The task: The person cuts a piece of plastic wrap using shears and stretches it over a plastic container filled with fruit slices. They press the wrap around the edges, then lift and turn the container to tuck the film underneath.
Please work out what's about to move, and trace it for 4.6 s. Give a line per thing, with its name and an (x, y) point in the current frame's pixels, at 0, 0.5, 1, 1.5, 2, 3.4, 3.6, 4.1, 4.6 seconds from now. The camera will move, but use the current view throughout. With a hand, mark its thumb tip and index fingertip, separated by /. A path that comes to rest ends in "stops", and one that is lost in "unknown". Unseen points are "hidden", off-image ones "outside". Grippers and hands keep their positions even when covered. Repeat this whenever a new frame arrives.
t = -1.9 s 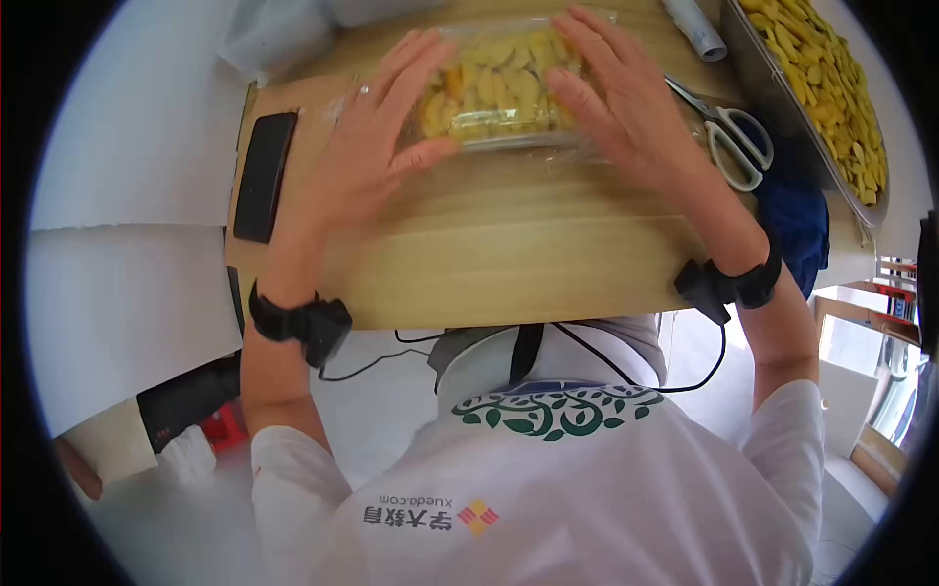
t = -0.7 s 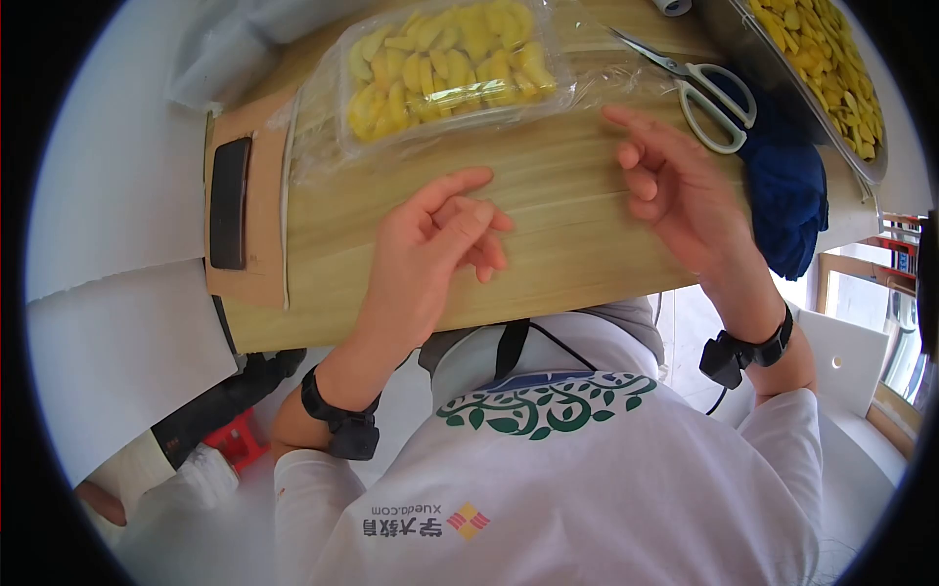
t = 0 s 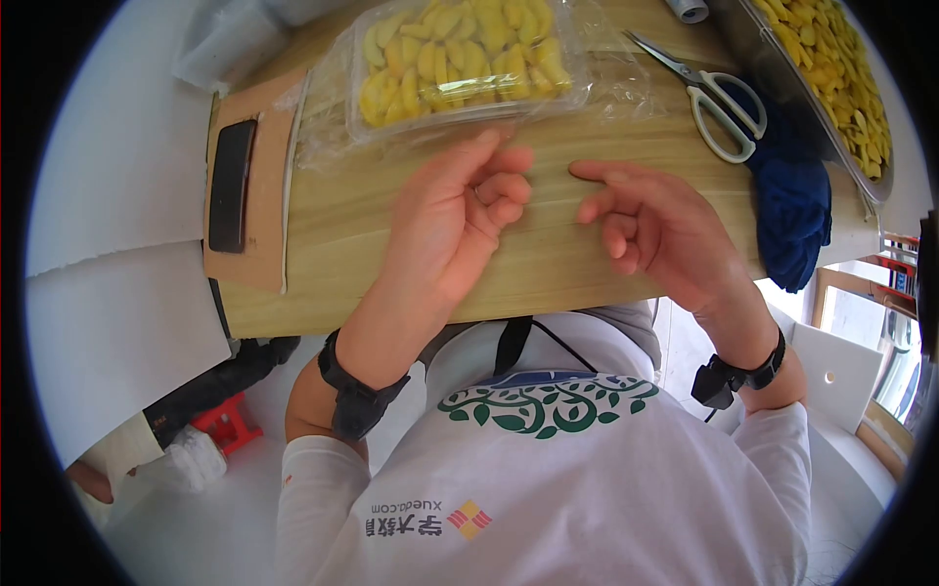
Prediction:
clear container of yellow fruit slices: (464, 59) (464, 59) (464, 59) (470, 52) (468, 50) (473, 46) stops
sheet of clear plastic wrap: (468, 70) (473, 72) (474, 72) (485, 65) (494, 56) (540, 52) (539, 51) (552, 50) (534, 45)
left hand: (482, 136)/(507, 134) (480, 152)/(510, 161) (484, 174)/(479, 163) (515, 108)/(526, 50) (514, 110)/(517, 41) (549, 95)/(565, 31) (546, 95)/(557, 28) (543, 96)/(561, 27) (545, 97)/(565, 25)
right hand: (629, 172)/(592, 178) (580, 128)/(573, 142) (580, 139)/(590, 159) (574, 120)/(578, 139) (685, 106)/(670, 112) (710, 101)/(713, 105) (707, 114)/(715, 113) (721, 127)/(714, 97) (712, 94)/(718, 87)

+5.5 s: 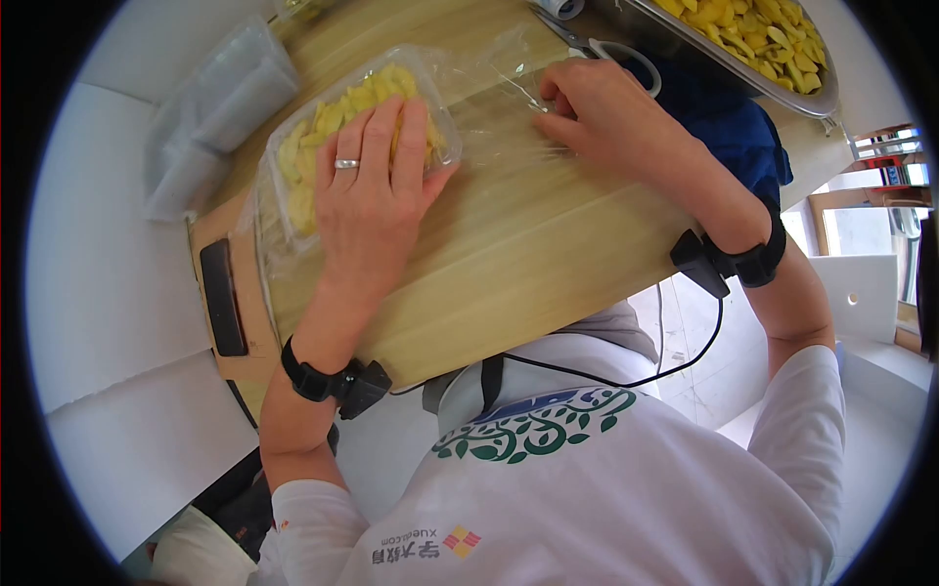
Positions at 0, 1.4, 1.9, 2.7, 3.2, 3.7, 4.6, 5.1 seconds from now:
clear container of yellow fruit slices: (361, 142) (363, 136) (364, 135) (372, 134) (377, 131) (367, 138) (354, 152) (354, 152)
sheet of clear plastic wrap: (409, 127) (413, 121) (420, 116) (427, 117) (431, 115) (411, 123) (347, 165) (312, 195)
left hand: (441, 163)/(423, 101) (464, 146)/(449, 89) (463, 145)/(450, 90) (456, 126)/(462, 81) (490, 118)/(485, 64) (466, 124)/(466, 86) (455, 274)/(445, 252) (280, 300)/(293, 280)
right hand: (562, 108)/(568, 108) (580, 80)/(581, 83) (601, 76)/(597, 78) (592, 82)/(595, 84) (594, 82)/(597, 85) (601, 83)/(603, 82) (541, 136)/(541, 129) (430, 182)/(353, 126)

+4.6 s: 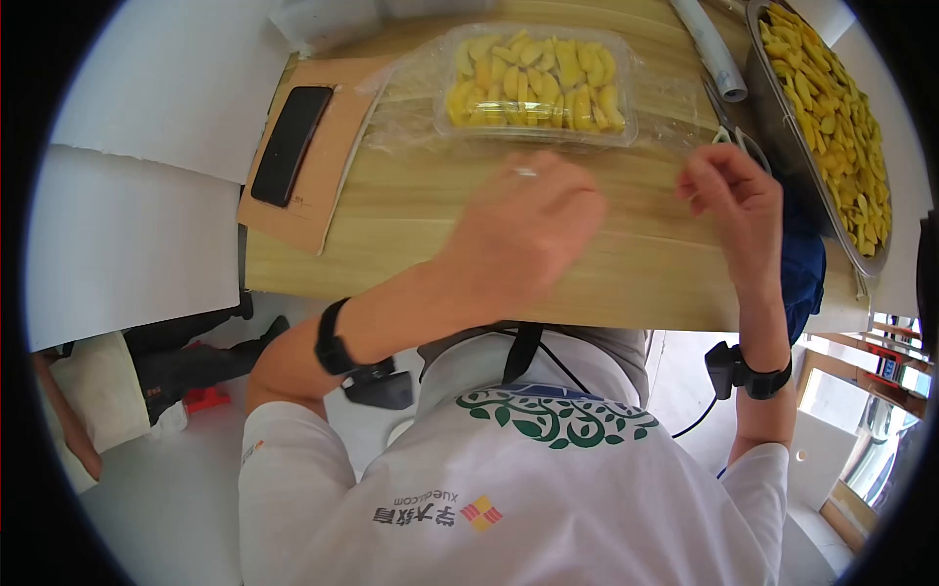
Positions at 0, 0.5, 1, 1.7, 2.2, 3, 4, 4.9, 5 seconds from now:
clear container of yellow fruit slices: (536, 84) (536, 84) (527, 83) (528, 86) (524, 88) stops
sheet of clear plastic wrap: (536, 91) (486, 93) (474, 94) (483, 94) (487, 93) (478, 92) (471, 98) stops
left hand: (586, 230)/(594, 208) (382, 164)/(401, 155) (392, 150)/(396, 151) (437, 162)/(434, 143) (428, 140)/(421, 127) (435, 151)/(429, 123) (437, 170)/(429, 172) (430, 171)/(429, 163) (430, 176)/(427, 169)
right hand: (695, 171)/(695, 166) (598, 149)/(585, 68) (583, 141)/(555, 68) (587, 142)/(555, 72) (589, 142)/(549, 75) (589, 153)/(546, 68) (515, 135)/(472, 80) (508, 130)/(467, 73) (512, 139)/(481, 76)

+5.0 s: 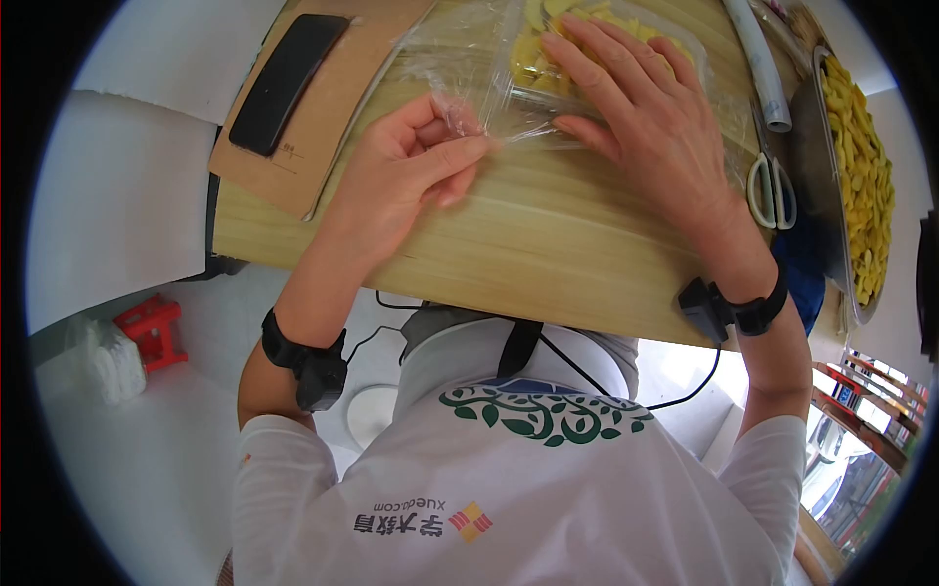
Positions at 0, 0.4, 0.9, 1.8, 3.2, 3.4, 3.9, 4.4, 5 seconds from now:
clear container of yellow fruit slices: (606, 60) (606, 62) (606, 64) (604, 58) (603, 55) (601, 53) (590, 53) (586, 50) (602, 63)
sheet of clear plastic wrap: (556, 67) (559, 70) (558, 72) (549, 62) (528, 59) (528, 55) (491, 58) (475, 56) (514, 63)
left hand: (487, 143)/(481, 133) (474, 158)/(465, 150) (492, 151)/(488, 126) (444, 98)/(452, 107) (354, 137)/(377, 127) (378, 112)/(392, 106) (362, 136)/(356, 123) (377, 177)/(370, 170) (338, 169)/(356, 153)

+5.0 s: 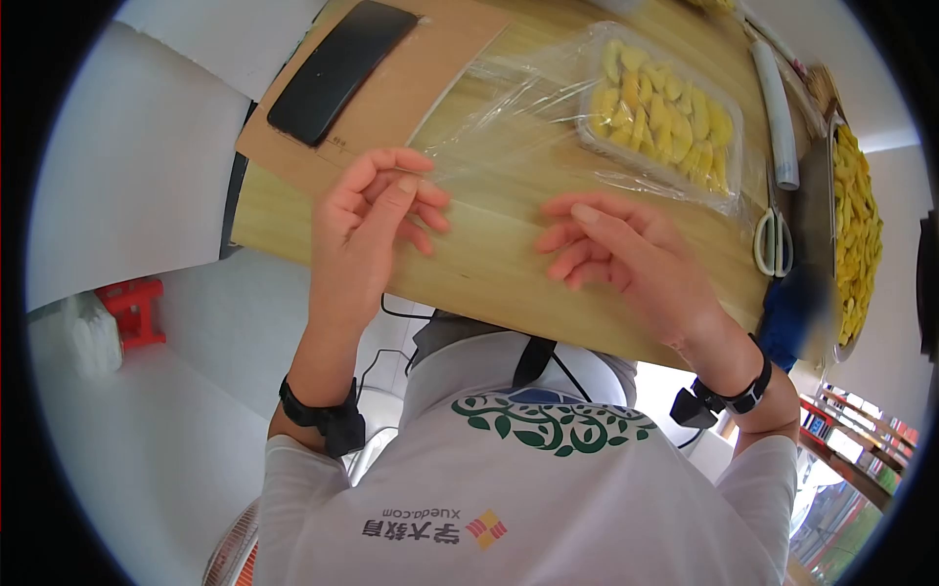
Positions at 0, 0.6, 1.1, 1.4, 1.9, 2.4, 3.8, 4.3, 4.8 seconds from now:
sheet of clear plastic wrap: (610, 113) (612, 120) (606, 124) (605, 124) (604, 129) (609, 128) (650, 138) (644, 126) (650, 125)
left hand: (416, 177)/(433, 164) (415, 156)/(434, 149) (434, 117)/(455, 102) (482, 120)/(469, 86) (483, 113)/(466, 82) (458, 108)/(446, 82) (493, 162)/(512, 169) (518, 134)/(537, 130) (523, 121)/(545, 131)
right hand: (587, 217)/(562, 202) (556, 173)/(523, 182) (554, 178)/(526, 193) (554, 183)/(530, 198) (543, 205)/(514, 219) (545, 202)/(513, 212) (683, 221)/(669, 221) (667, 216)/(658, 227) (679, 208)/(659, 220)

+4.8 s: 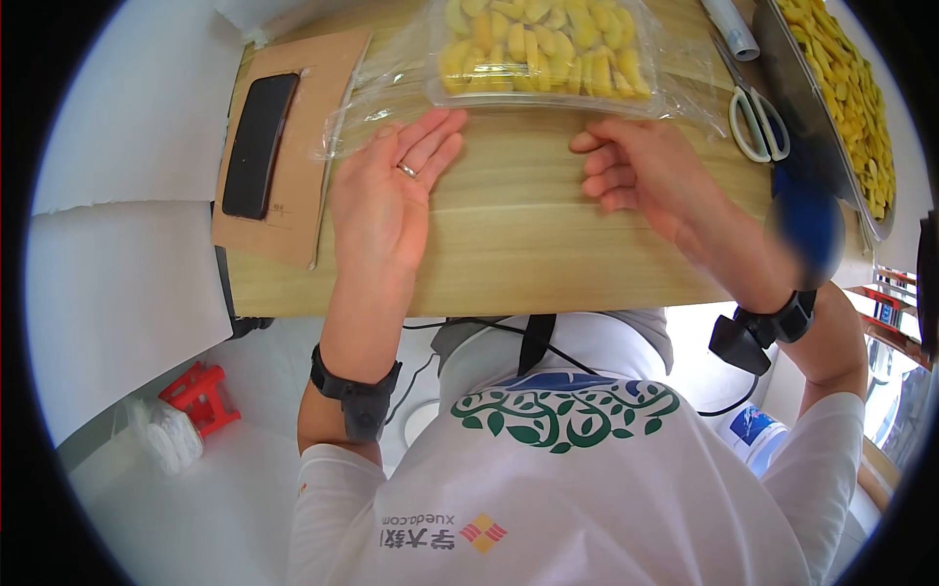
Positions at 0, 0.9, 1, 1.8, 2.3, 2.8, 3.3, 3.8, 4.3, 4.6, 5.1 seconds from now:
sheet of clear plastic wrap: (521, 62) (503, 53) (502, 50) (501, 48) (500, 47) (504, 42) (549, 42) (564, 47) (566, 48) stops
left hand: (395, 126)/(421, 123) (373, 124)/(394, 119) (371, 124)/(393, 117) (370, 132)/(394, 125) (370, 132)/(397, 125) (387, 129)/(386, 110) (441, 61)/(421, 49) (550, 98)/(588, 21) (543, 83)/(578, 24) (545, 81)/(578, 24) (587, 87)/(602, 16)
right hand: (602, 130)/(590, 152) (566, 106)/(525, 103) (568, 103)/(524, 102) (523, 132)/(474, 145) (505, 106)/(470, 99) (508, 109)/(475, 99) (676, 143)/(637, 138) (670, 112)/(649, 112) (660, 120)/(650, 125) (666, 128)/(657, 134) (666, 120)/(660, 123)

